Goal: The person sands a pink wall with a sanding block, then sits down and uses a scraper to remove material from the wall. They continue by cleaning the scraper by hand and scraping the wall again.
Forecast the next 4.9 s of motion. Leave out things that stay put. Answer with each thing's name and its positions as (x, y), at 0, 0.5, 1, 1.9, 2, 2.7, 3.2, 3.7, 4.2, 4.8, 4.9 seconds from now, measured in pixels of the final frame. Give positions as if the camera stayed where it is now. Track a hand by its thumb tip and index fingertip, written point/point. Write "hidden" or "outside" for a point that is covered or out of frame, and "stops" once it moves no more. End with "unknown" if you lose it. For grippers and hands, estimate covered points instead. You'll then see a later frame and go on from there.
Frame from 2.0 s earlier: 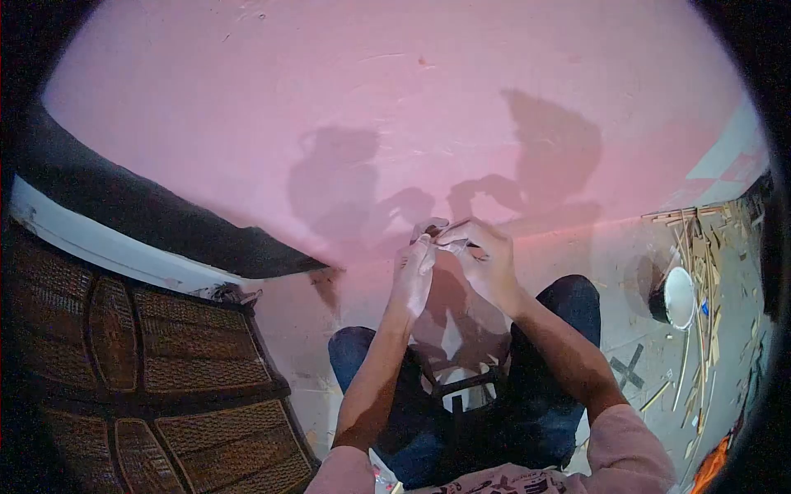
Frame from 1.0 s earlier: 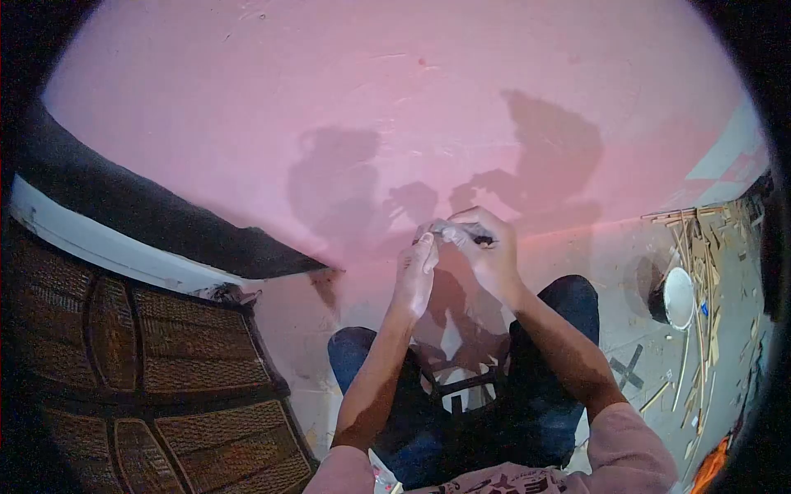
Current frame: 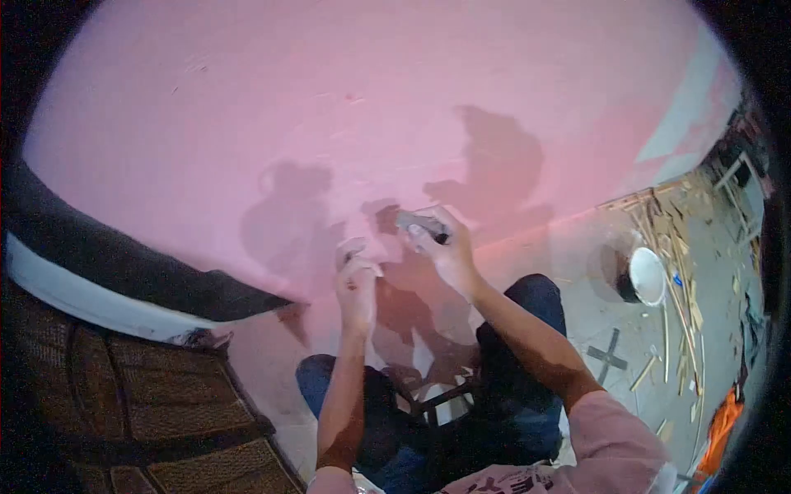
gray folded sandpaper: (421, 225) (478, 237) (517, 231) (581, 213) (486, 250) (418, 275) (439, 272) (460, 269) (451, 272) (440, 277) (443, 284)
left hand: (372, 264)/(378, 270) (399, 272)/(381, 251) (439, 275)/(428, 239) (409, 267)/(408, 242) (410, 267)/(408, 241) (414, 283)/(405, 259) (435, 286)/(426, 251) (453, 289)/(442, 248) (447, 284)/(430, 245) (421, 276)/(416, 265) (425, 279)/(421, 265)
right hand: (415, 229)/(415, 221) (469, 240)/(468, 229) (509, 232)/(513, 220) (591, 212)/(571, 191) (490, 246)/(484, 233) (422, 284)/(422, 271) (442, 283)/(445, 260) (457, 282)/(459, 257) (453, 280)/(456, 260) (441, 291)/(437, 275) (438, 293)/(433, 277)

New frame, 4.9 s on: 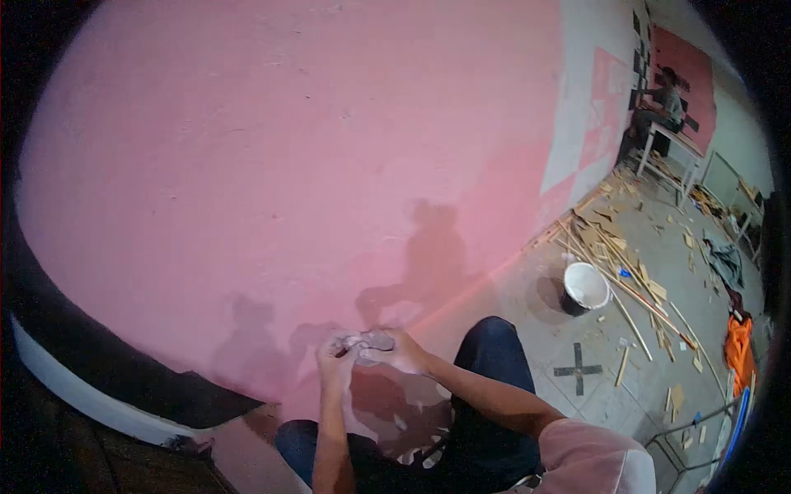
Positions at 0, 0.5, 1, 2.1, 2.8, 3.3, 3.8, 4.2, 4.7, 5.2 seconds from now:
gray folded sandpaper: (370, 342) (449, 231) (397, 154) (352, 158) (350, 162) (353, 291) (311, 262) (262, 186) (308, 297) (284, 225)
left hand: (355, 342)/(349, 331) (317, 336)/(314, 328) (339, 327)/(339, 319) (363, 355)/(362, 340) (379, 357)/(373, 349) (374, 355)/(367, 348) (375, 357)/(367, 348) (367, 354)/(359, 348) (361, 354)/(352, 349) (357, 362)/(347, 355)
right hand: (366, 349)/(361, 339) (455, 228)/(448, 224) (391, 158)/(399, 144) (359, 183)/(353, 177) (357, 191)/(345, 176) (372, 295)/(352, 293) (315, 262)/(310, 255) (278, 203)/(270, 199) (310, 300)/(300, 295) (293, 239)/(283, 232)

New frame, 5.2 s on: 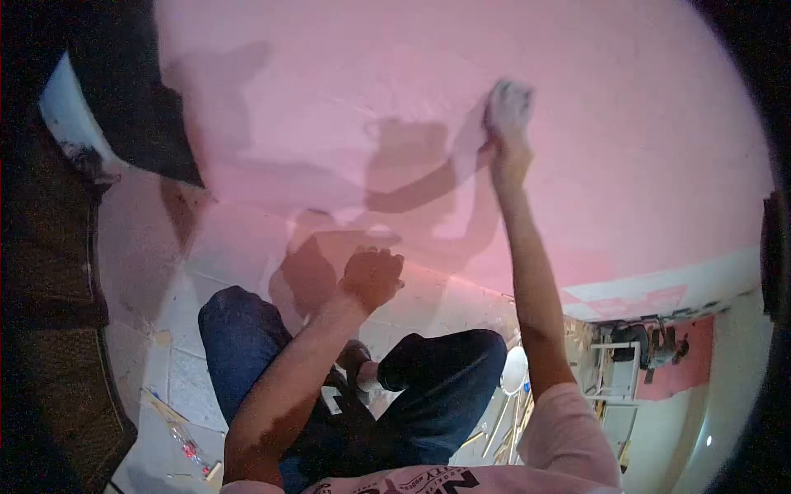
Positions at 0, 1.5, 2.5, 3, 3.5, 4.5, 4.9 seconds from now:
gray folded sandpaper: (509, 105) (387, 141) hidden (518, 1) (389, 161) (397, 213) (411, 210)
left hand: (401, 288)/(393, 267) (412, 291)/(405, 272) (402, 272)/(393, 250) (363, 267)/(365, 239) (365, 262)/(362, 246) (389, 241)/(358, 166) (407, 245)/(369, 176)
right hand: (496, 123)/(497, 106) (383, 166)/(374, 141) unknown

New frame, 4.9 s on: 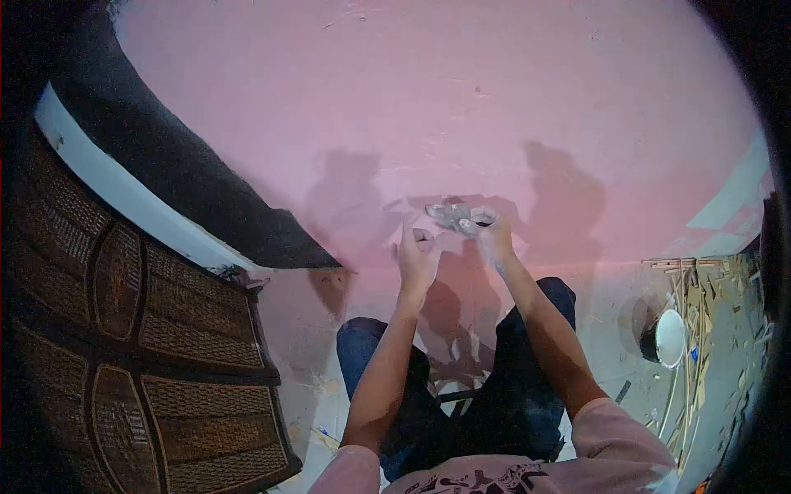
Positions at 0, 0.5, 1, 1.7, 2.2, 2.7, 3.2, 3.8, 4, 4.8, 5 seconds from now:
gray folded sandpaper: (455, 219) (470, 217) (485, 220) (511, 217) (528, 211) (543, 248) (511, 250) (525, 257) (532, 251) (523, 237) (525, 238)
left hand: (450, 243)/(410, 210) (449, 229)/(409, 197) (476, 228)/(432, 192) (489, 234)/(451, 191) (498, 234)/(483, 216) (524, 249)/(524, 244) (483, 256)/(481, 253) (498, 277)/(504, 269) (502, 273)/(510, 265) (502, 259)/(522, 251) (512, 257)/(527, 247)
right hand: (463, 223)/(465, 217) (480, 223)/(481, 217) (491, 227)/(494, 221) (523, 224)/(526, 222) (537, 222)/(531, 218) (554, 258)/(557, 261) (527, 259)/(535, 238) (534, 258)/(534, 252) (537, 256)/(531, 243) (529, 253)/(532, 220) (527, 247)/(524, 230)

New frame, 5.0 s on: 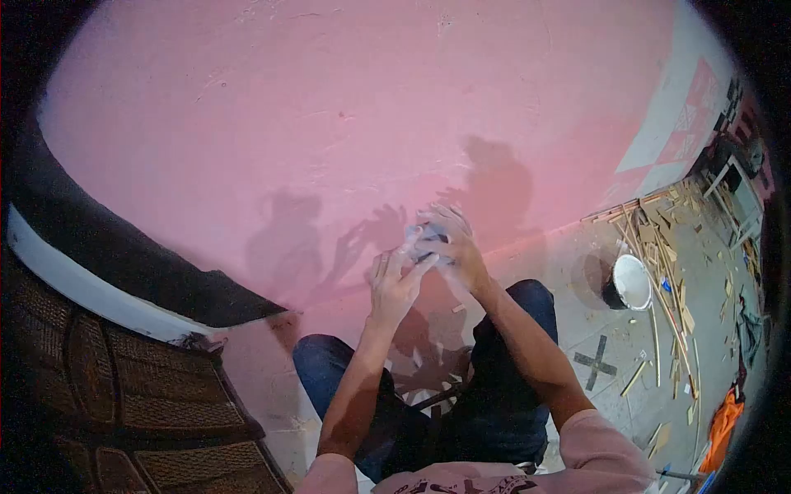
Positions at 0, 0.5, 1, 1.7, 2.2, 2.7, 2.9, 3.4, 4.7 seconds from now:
gray folded sandpaper: (425, 242) (427, 249) (425, 264) (421, 262) (426, 253) (424, 258) (422, 259) (418, 260) (428, 263)
left hand: (419, 264)/(429, 251) (348, 245)/(357, 262) (354, 244)/(368, 263) (361, 258)/(362, 259) (407, 263)/(403, 253) (403, 259)/(399, 250) (405, 259)/(400, 249) (396, 256)/(393, 248) (408, 257)/(412, 244)
right hand: (431, 250)/(420, 235) (424, 252)/(423, 244) (418, 260)/(419, 255) (416, 260)/(408, 257) (430, 259)/(427, 246) (437, 263)/(437, 247) (439, 258)/(436, 249) (427, 250)/(426, 248) (439, 255)/(431, 242)

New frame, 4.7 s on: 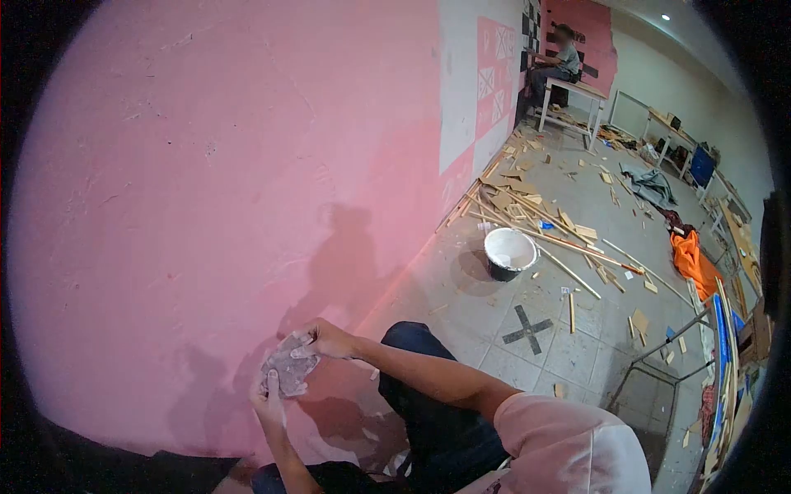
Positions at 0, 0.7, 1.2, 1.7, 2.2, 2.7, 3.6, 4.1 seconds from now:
left hand: (271, 371)/(270, 357) (282, 368)/(279, 357) (290, 365)/(283, 353) (287, 369)/(285, 365) (276, 365)/(272, 355) (271, 365)/(260, 355) (284, 369)/(283, 361) (285, 371)/(284, 363)
right hand: (294, 354)/(283, 348) (305, 349)/(294, 345) (304, 355)/(294, 351) (308, 353)/(299, 351) (303, 347)/(291, 338) (301, 352)/(285, 333) (304, 340)/(294, 314) (302, 352)/(283, 315)

